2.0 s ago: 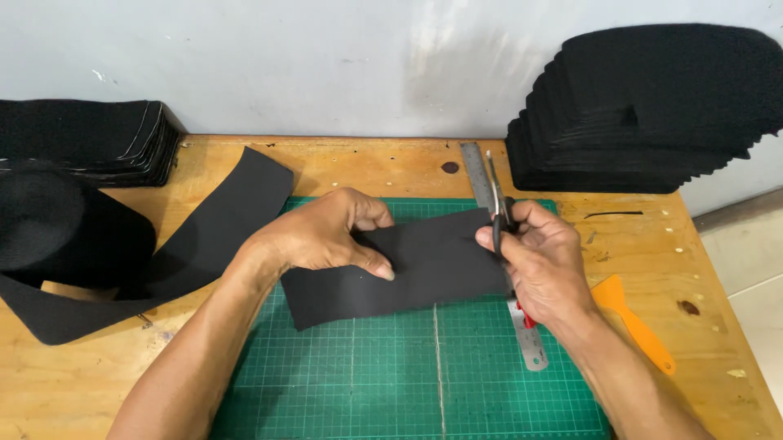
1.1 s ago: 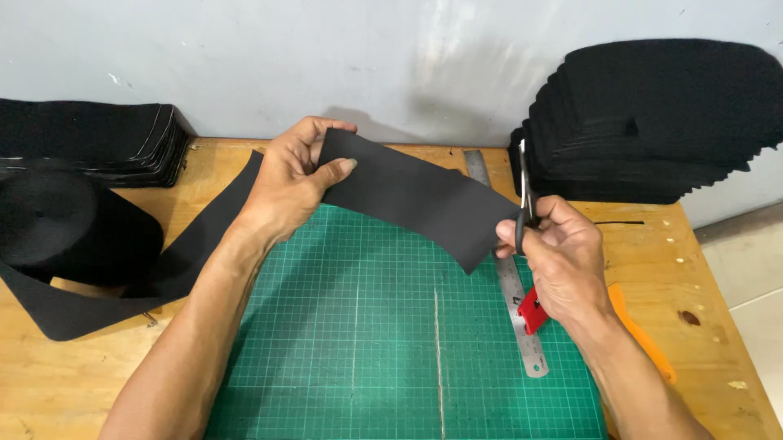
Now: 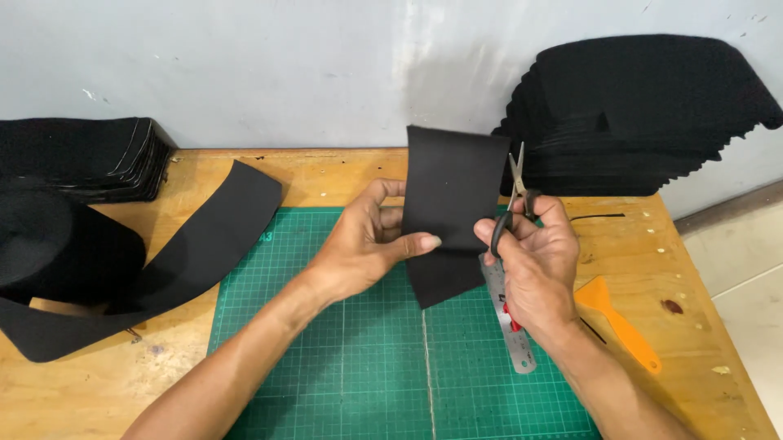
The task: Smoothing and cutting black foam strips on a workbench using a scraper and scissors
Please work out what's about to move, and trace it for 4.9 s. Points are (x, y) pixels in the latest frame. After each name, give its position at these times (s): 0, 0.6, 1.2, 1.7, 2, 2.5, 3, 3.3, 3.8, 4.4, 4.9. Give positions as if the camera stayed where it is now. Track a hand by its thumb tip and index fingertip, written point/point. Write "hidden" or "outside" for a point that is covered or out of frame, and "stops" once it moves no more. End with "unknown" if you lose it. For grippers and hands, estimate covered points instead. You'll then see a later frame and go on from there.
short black foam strip: (453, 214) (379, 173) (342, 144) (346, 147) (349, 146) (396, 182) (371, 223) (395, 223) (413, 248) (422, 249) (427, 250)
black-handled scissors: (514, 205) (490, 216) (445, 258) (449, 254) (444, 256) (484, 225) (448, 258) (479, 224) (461, 247) (463, 244) (466, 237)
left hand: (436, 243)/(423, 192) (397, 205)/(373, 135) (367, 177)/(322, 109) (369, 180)/(328, 112) (373, 183)/(335, 115) (411, 209)/(398, 164) (369, 176)/(350, 126) (397, 197)/(384, 148) (413, 209)/(402, 159) (420, 216)/(409, 166) (431, 226)/(422, 177)
right hand: (481, 221)/(516, 204) (474, 229)/(470, 235) (440, 280)/(443, 291) (444, 274)/(447, 289) (442, 275)/(456, 298) (456, 254)/(470, 242) (431, 290)/(443, 275) (464, 241)/(456, 251) (452, 257)/(442, 269) (451, 254)/(430, 258) (453, 247)/(464, 270)

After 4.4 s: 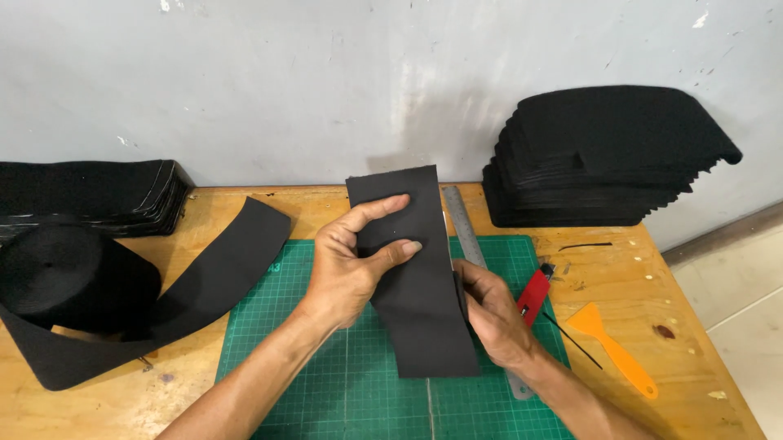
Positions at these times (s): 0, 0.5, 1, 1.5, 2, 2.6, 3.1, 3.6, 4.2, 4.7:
short black foam strip: (420, 275) (424, 276) (422, 291) (424, 304) (401, 307) (393, 314) (394, 314) (429, 257) (418, 246) (358, 207)
black-handled scissors: (458, 271) (460, 264) (465, 260) (466, 252) (469, 247) (455, 256) (446, 263) (486, 242) (468, 253) (463, 267)
left hand: (417, 245)/(407, 200) (427, 254)/(418, 210) (432, 261)/(426, 216) (438, 270)/(432, 222) (398, 276)/(435, 262) (399, 284)/(416, 249) (404, 269)/(421, 252) (444, 284)/(419, 294) (462, 283)/(446, 245) (408, 231)/(391, 212)
right hand: (447, 280)/(428, 285) (449, 274)/(460, 296) (452, 269)/(453, 291) (452, 265)/(449, 283) (454, 269)/(470, 256) (442, 281)/(459, 261) (437, 290)/(452, 271) (468, 258)/(482, 254) (454, 269)/(472, 257) (449, 287)/(450, 288)

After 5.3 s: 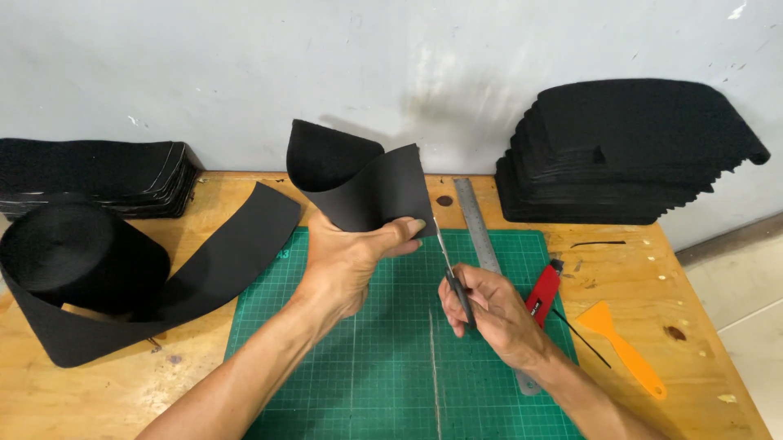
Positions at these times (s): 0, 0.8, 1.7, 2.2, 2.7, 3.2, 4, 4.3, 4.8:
short black foam strip: (357, 189) (356, 192) (358, 194) (353, 190) (353, 191) (354, 192) (359, 196) (365, 199) (370, 201)
left hand: (420, 220)/(401, 213) (419, 224)/(403, 209) (423, 229)/(407, 215) (420, 226)/(406, 212) (420, 230)/(404, 219) (421, 230)/(406, 218) (423, 234)/(413, 219) (430, 237)/(415, 224) (434, 242)/(419, 230)

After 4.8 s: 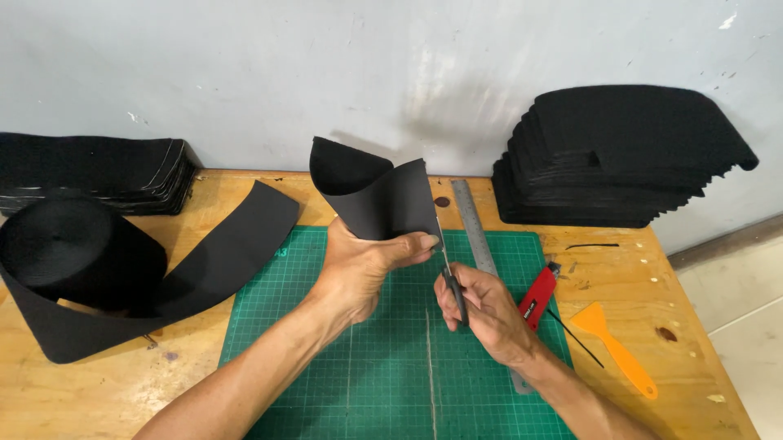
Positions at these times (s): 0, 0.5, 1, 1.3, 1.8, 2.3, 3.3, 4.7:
short black foam strip: (369, 199) (373, 202) (374, 202) (377, 204) (353, 192) (355, 194) (363, 200) (411, 269)
black-handled scissors: (449, 271) (451, 272) (450, 271) (452, 270) (445, 277) (443, 278) (450, 273) (470, 260)
left hand: (433, 241)/(418, 228) (437, 244)/(421, 233) (436, 243)/(418, 229) (439, 247)/(419, 230) (421, 227)/(407, 217) (422, 229)/(407, 219) (427, 237)/(408, 225) (429, 252)/(419, 253)
right hand: (443, 298)/(452, 311) (453, 286)/(445, 306) (451, 287)/(447, 309) (447, 292)/(444, 306) (444, 298)/(448, 315) (439, 302)/(444, 317) (447, 293)/(450, 310) (450, 278)/(456, 279)

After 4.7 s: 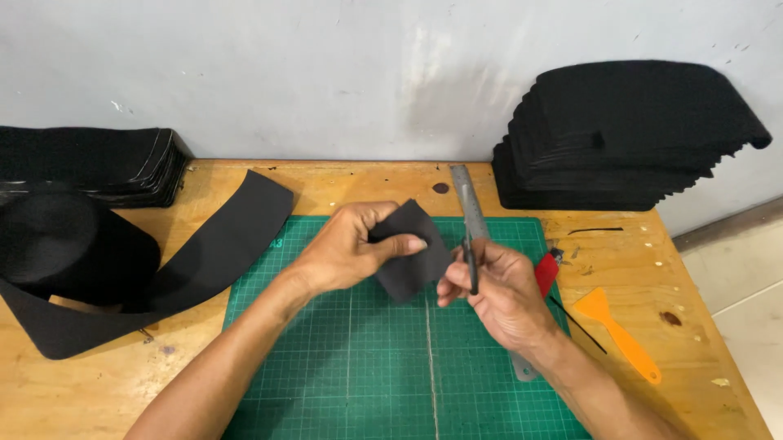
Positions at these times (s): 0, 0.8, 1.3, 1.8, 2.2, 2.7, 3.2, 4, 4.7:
short black foam strip: (407, 259) (342, 269) (337, 278) (339, 283) (341, 283) stops
black-handled scissors: (469, 248) (458, 254) (435, 276) stops
left hand: (426, 241)/(416, 242) (381, 227)/(378, 216) (388, 230)/(378, 227) (391, 237)/(383, 237) (393, 235)/(389, 236) (398, 234)/(395, 240) (400, 236)/(379, 245) (402, 234)/(393, 244) (396, 229)/(394, 238)
right hand: (448, 267)/(455, 269) (451, 270)/(452, 291) (433, 296)/(435, 307) (430, 298)/(430, 309) (432, 305)/(434, 313) (433, 297)/(432, 313) (425, 300)/(432, 313) (430, 298)/(432, 312) (431, 292)/(439, 314)

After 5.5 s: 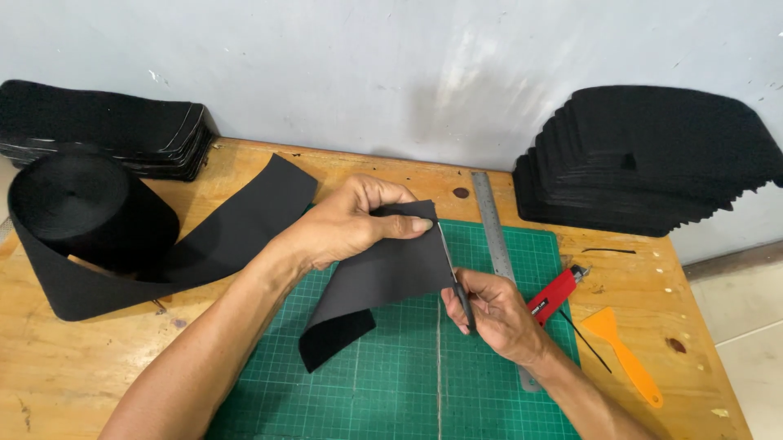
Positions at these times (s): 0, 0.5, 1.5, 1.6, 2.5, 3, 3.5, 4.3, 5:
short black foam strip: (369, 280) (372, 283) (375, 282) (376, 283) (378, 283) (378, 288) stops
left hand: (427, 226)/(425, 231) (432, 230)/(422, 217) (436, 231)/(426, 217) (437, 232)/(427, 219) (434, 225)/(429, 219) (441, 227)/(441, 227) (441, 222)/(443, 230) (447, 228)/(456, 224) (443, 230)/(452, 225)
right hand: (448, 300)/(456, 316) (447, 300)/(457, 318) (452, 292)/(448, 308) (447, 296)/(461, 319) (457, 297)/(456, 309) (463, 290)/(463, 315) (463, 283)/(463, 314) (447, 294)/(457, 309) (446, 291)/(457, 307)

